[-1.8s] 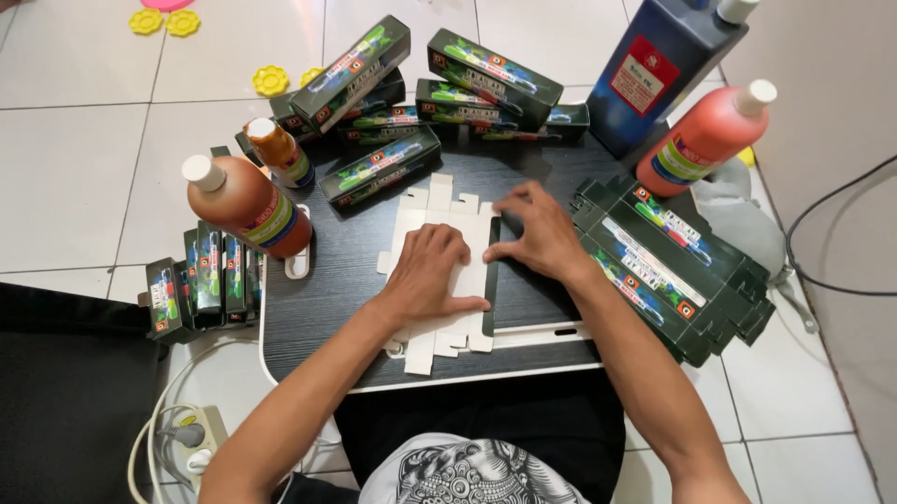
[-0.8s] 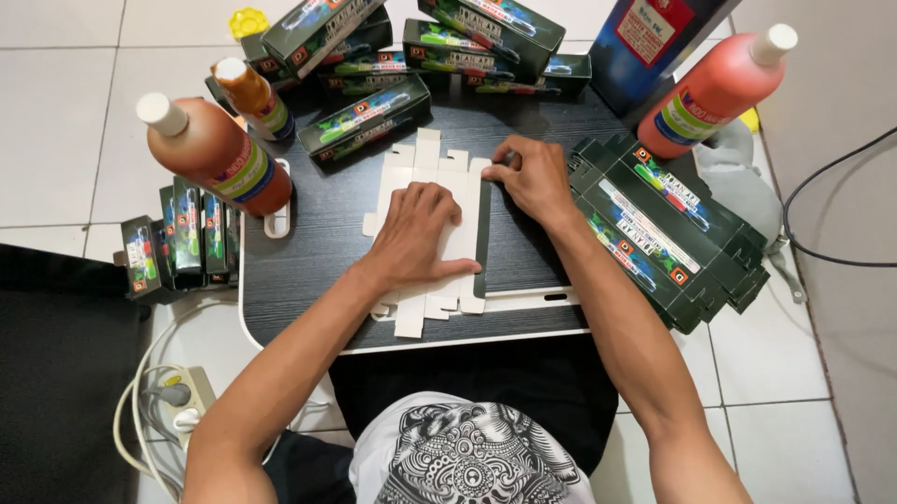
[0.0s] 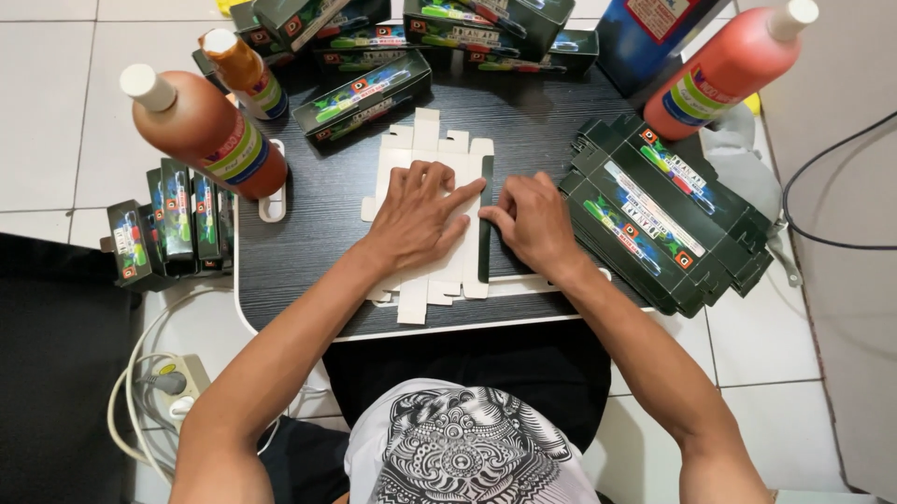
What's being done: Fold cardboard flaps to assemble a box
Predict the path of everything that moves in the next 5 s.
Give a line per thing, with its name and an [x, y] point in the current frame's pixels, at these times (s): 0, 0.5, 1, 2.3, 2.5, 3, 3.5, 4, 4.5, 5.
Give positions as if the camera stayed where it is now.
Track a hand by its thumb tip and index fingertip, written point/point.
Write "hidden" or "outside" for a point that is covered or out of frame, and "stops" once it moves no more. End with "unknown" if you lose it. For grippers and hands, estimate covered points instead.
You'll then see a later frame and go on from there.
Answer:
left hand: [467, 218]/[483, 185] [462, 215]/[482, 186] [463, 214]/[480, 185] [485, 273]/[464, 177] [487, 270]/[465, 174] [487, 266]/[465, 170] [489, 266]/[464, 184] [486, 263]/[461, 185] [485, 265]/[461, 185] [488, 270]/[463, 190]
right hand: [478, 212]/[506, 212] [473, 266]/[501, 263] [473, 284]/[494, 255] [468, 215]/[498, 180] [468, 182]/[497, 169] [470, 146]/[496, 159] [465, 147]/[500, 157] [466, 177]/[488, 169] [471, 186]/[495, 173] [466, 140]/[493, 162]

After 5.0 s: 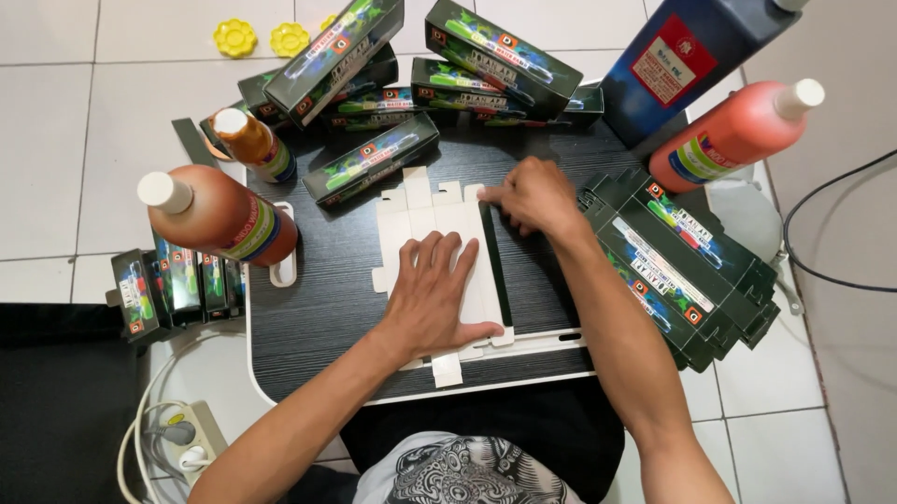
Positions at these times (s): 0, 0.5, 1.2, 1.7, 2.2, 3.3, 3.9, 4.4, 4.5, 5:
left hand: [504, 330]/[476, 246] [501, 303]/[474, 241] [505, 223]/[490, 234] [460, 227]/[440, 184] [471, 240]/[460, 206] [482, 277]/[460, 202] [483, 280]/[462, 206] [478, 282]/[463, 207] stops
right hand: [478, 194]/[505, 216] [488, 232]/[503, 219] [504, 263]/[509, 251] [466, 294]/[477, 272] [473, 207]/[481, 205] [488, 247]/[516, 251] [497, 313]/[518, 289] [490, 297]/[509, 254] [487, 289]/[505, 245] [464, 230]/[490, 209]

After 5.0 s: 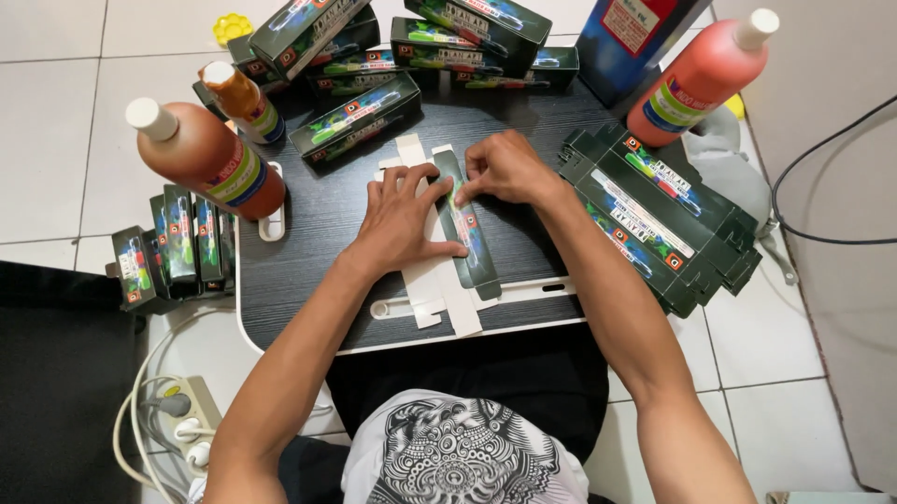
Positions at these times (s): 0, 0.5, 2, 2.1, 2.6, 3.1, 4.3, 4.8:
left hand: [466, 255]/[450, 186] [463, 257]/[442, 186] [471, 262]/[444, 182] [472, 261]/[443, 181] [471, 266]/[445, 183] [468, 264]/[445, 184] [466, 274]/[436, 160] [474, 228]/[442, 165]
right hand: [453, 205]/[477, 185] [447, 166]/[471, 165] [479, 262]/[513, 264] [483, 273]/[515, 271] [473, 262]/[495, 225] [455, 212]/[480, 186] [448, 180]/[450, 150] [451, 181]/[449, 158]

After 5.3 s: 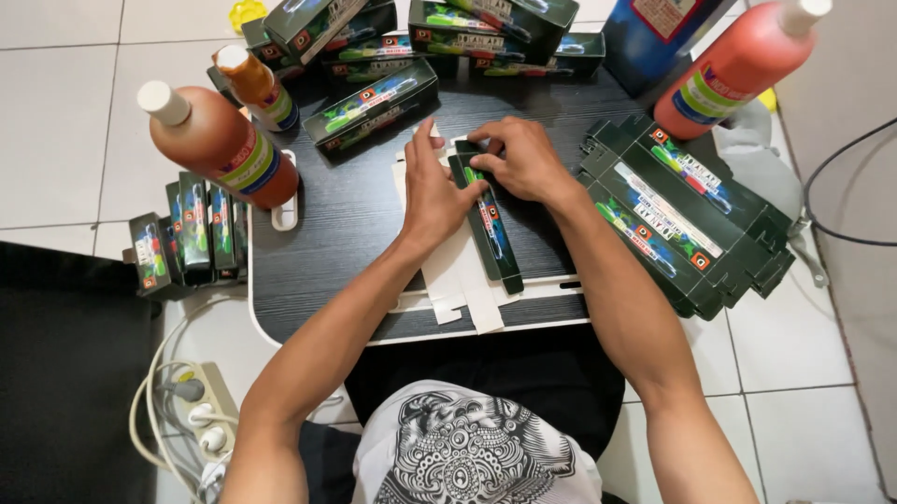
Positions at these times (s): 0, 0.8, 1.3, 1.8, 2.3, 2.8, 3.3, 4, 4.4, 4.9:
dark green printed cardboard box blank with white inside: [462, 231] [486, 214] [484, 210] [484, 207] [484, 205] [484, 204] [485, 205] [478, 205] stops
left hand: [484, 190]/[428, 122] [454, 173]/[432, 130] [479, 197]/[470, 157] [489, 200]/[468, 168] [500, 221]/[471, 167] [501, 229]/[471, 165] [502, 229]/[471, 166] [496, 230]/[466, 165] [493, 244]/[466, 162] [494, 244]/[467, 163]
right hand: [472, 161]/[469, 140] [475, 155]/[482, 116] [478, 155]/[486, 120] [482, 144]/[498, 139] [478, 134]/[501, 138] [483, 149]/[506, 153] [495, 191]/[523, 200] [505, 256]/[531, 244] [506, 259]/[526, 227] [500, 237]/[519, 194]

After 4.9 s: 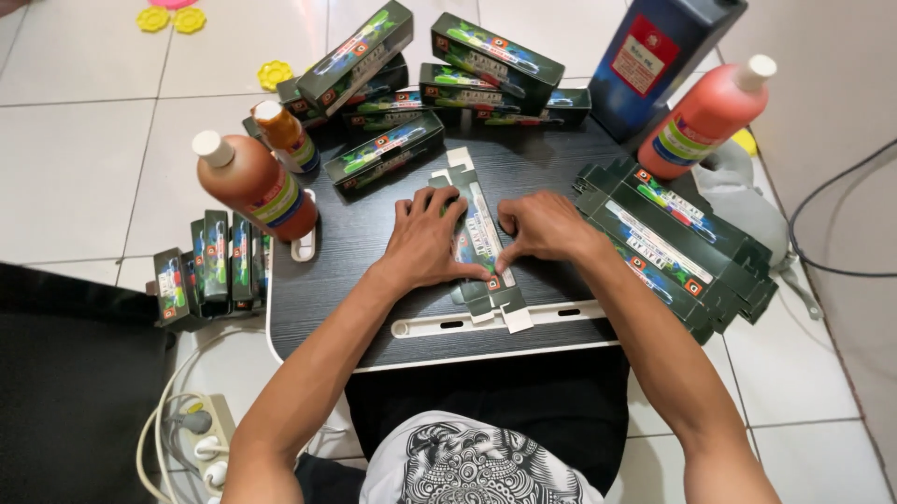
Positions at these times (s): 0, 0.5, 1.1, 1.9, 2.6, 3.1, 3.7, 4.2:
right hand: [496, 274]/[513, 234] [472, 197]/[504, 192] [473, 185]/[503, 193] [498, 263]/[530, 270] [473, 194]/[498, 203] [472, 190]/[494, 200] [477, 183]/[498, 194] [474, 182]/[497, 194]

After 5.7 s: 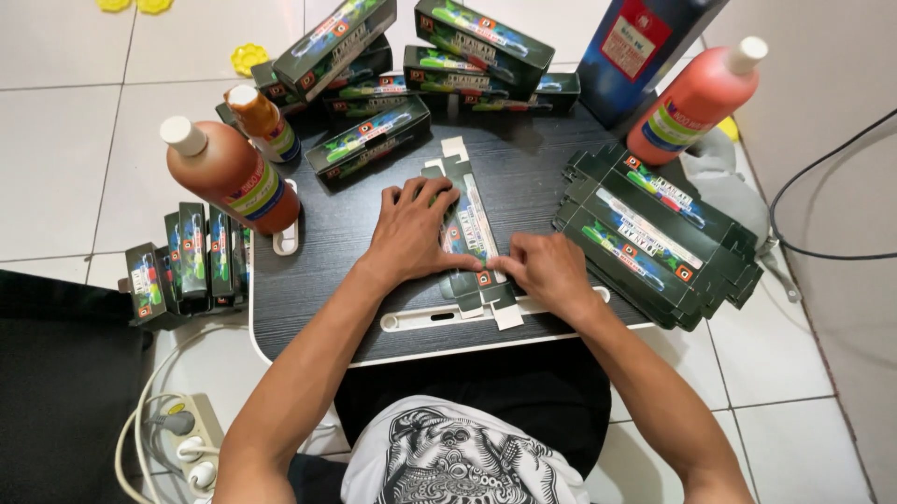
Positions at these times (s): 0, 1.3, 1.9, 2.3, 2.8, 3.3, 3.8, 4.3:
left hand: [482, 273]/[455, 198] [480, 265]/[456, 191] [482, 271]/[458, 194] [471, 222]/[431, 162] [472, 216]/[427, 156] [456, 195]/[420, 148] [440, 186]/[422, 157] [444, 187]/[434, 161]
right hand: [487, 263]/[518, 269] [476, 225]/[504, 237] [490, 263]/[510, 255] [469, 211]/[482, 195] [468, 211]/[478, 196] [465, 211]/[479, 195] [470, 192]/[478, 173] [498, 169]/[465, 175]

